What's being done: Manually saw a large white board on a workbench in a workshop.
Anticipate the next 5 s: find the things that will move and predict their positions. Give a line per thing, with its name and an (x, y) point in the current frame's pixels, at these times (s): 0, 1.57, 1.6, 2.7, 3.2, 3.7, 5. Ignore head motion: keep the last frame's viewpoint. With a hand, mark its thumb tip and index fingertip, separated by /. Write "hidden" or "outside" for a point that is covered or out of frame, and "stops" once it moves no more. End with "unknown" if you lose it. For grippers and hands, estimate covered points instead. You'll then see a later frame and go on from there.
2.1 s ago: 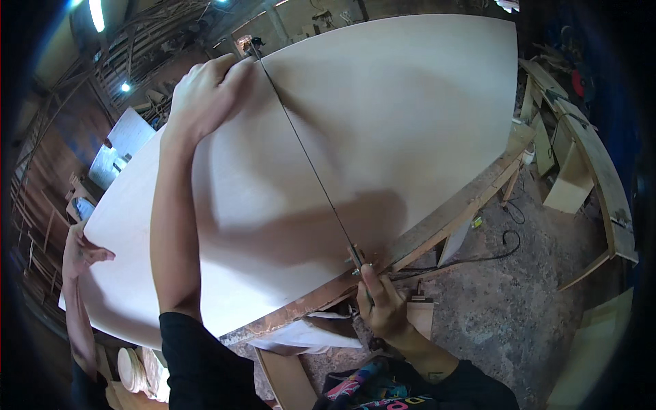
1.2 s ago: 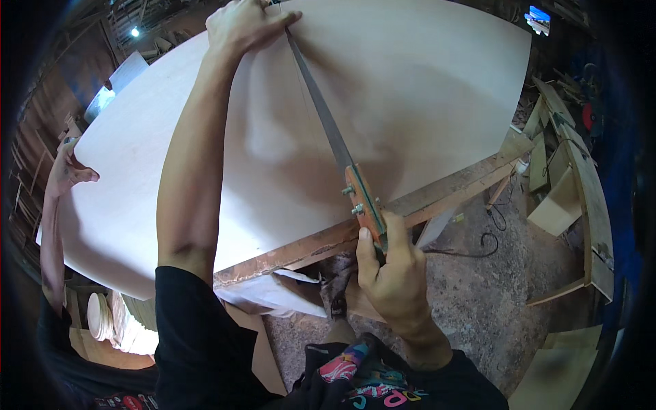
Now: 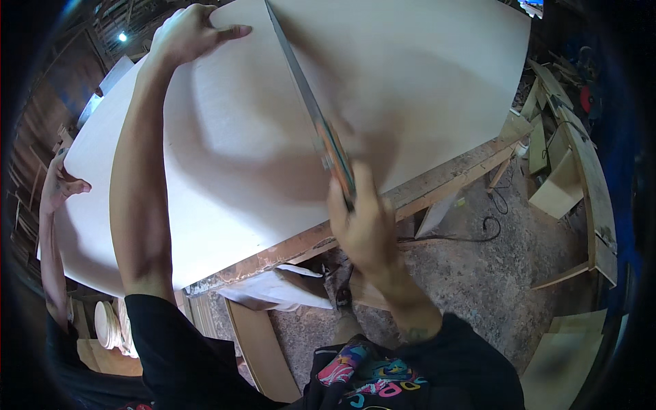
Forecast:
hand saw with orange and black handle: (316, 113) (276, 70) (280, 42) (288, 77) (277, 60) (293, 124) (312, 114)
left hand: (245, 32)/(219, 25) (237, 41)/(212, 31) (240, 42)/(214, 30) (238, 37)/(214, 30) (231, 37)/(208, 33) (216, 33)/(191, 38) (239, 33)/(201, 36)
right hand: (335, 184)/(343, 167) (312, 129)/(320, 118) (303, 93)/(311, 84) (307, 138)/(319, 133) (291, 119)/(303, 102) (308, 209)/(329, 175) (333, 196)/(352, 165)

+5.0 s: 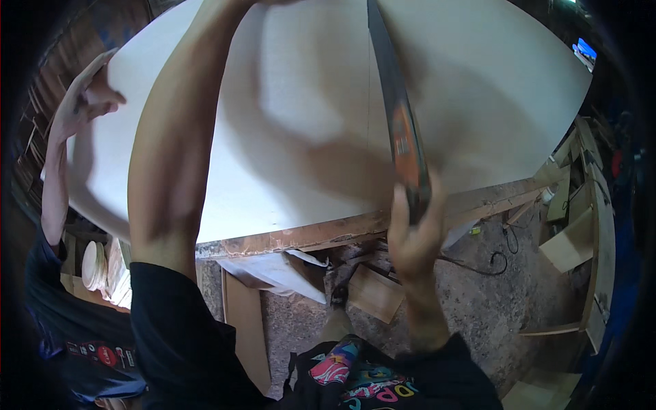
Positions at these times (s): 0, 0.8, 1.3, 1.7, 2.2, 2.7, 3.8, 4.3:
hand saw with orange and black handle: (396, 100) (388, 39) (395, 70) (403, 169) (393, 166) (396, 161) (385, 36) (400, 152)
right hand: (395, 194)/(422, 167) (393, 92)/(416, 76) (400, 145)/(425, 122) (393, 259)/(418, 239) (383, 237)/(404, 221) (387, 237)/(403, 226) (396, 77)/(410, 73) (393, 219)/(404, 211)

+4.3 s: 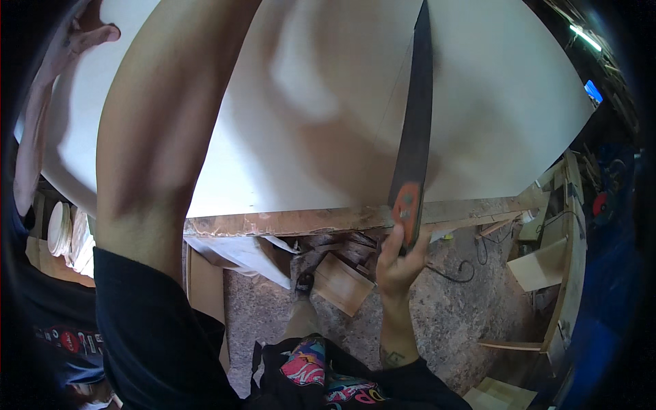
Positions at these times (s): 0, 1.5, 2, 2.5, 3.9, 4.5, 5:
hand saw with orange and black handle: (413, 154) (417, 139) (416, 128) (433, 55) (434, 89) (433, 71) (437, 64)
right hand: (394, 226)/(405, 218) (404, 210)/(414, 202) (404, 201)/(419, 188) (423, 105)/(435, 111) (430, 153)/(438, 149) (428, 117)/(438, 120) (426, 110)/(434, 115)

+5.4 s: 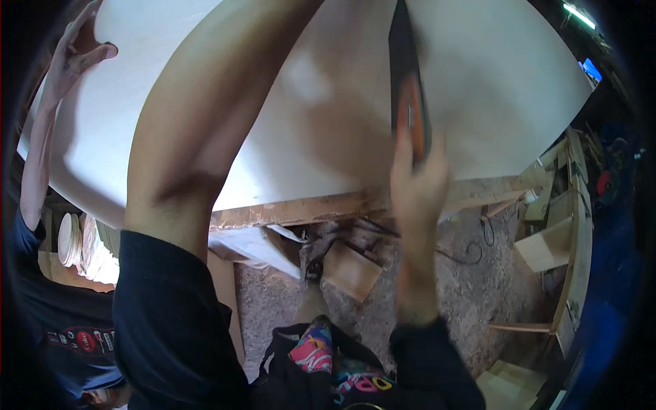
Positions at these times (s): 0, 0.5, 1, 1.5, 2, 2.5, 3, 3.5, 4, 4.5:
hand saw with orange and black handle: (407, 80) (395, 106) (391, 111) (389, 107) (391, 131) (379, 143) (368, 166) (373, 167) (395, 91) (399, 95)
left hand: outside outside outside outside outside outside (543, 114)/(512, 68) (546, 140)/(525, 98) outside outside
right hand: (403, 133)/(411, 133) (389, 167)/(403, 153) (385, 168)/(398, 159) (385, 163)/(399, 152) (383, 187)/(397, 173) (372, 199)/(387, 183) (361, 232)/(379, 217) (370, 233)/(385, 216) (390, 154)/(408, 131) (386, 156)/(412, 122)

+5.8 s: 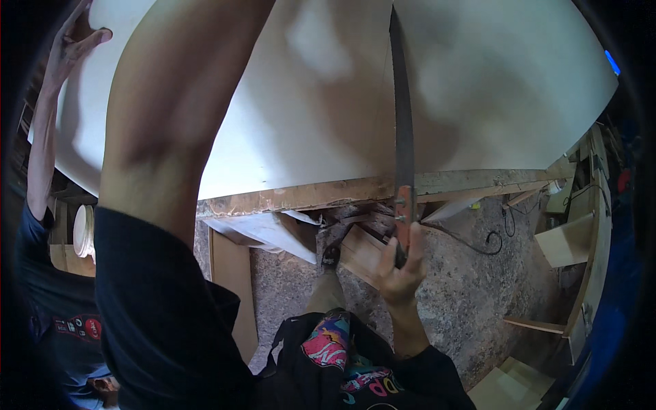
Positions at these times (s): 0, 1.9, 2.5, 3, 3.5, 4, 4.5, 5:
hand saw with orange and black handle: (404, 154) (400, 82) (401, 164) (397, 163) (395, 39) (386, 55) (389, 48) (385, 47)
right hand: (391, 237)/(418, 216) (397, 158)/(423, 121) (386, 236)/(409, 216) (388, 232)/(409, 212) (363, 104)/(401, 56) (364, 112)/(397, 89) (374, 104)/(400, 83) (374, 99)/(395, 79)

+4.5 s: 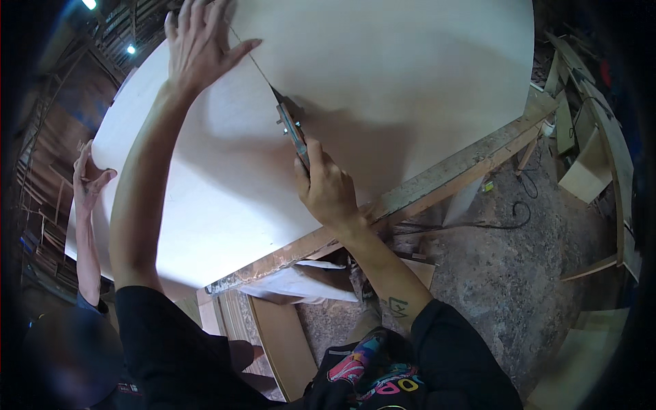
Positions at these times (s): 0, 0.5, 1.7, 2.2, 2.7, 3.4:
hand saw with orange and black handle: (287, 118) (286, 117) (297, 117) (339, 173) (324, 161) (334, 209)
left hand: (255, 37)/outside (242, 73)/(256, 30) (278, 60)/(254, 44) (278, 52)/(249, 43) (267, 45)/(235, 46) unknown
right hand: (297, 164)/(308, 138) (297, 160)/(306, 136) (307, 136)/(317, 127) (360, 227)/(365, 212) (337, 202)/(344, 190) (359, 261)/(367, 247)

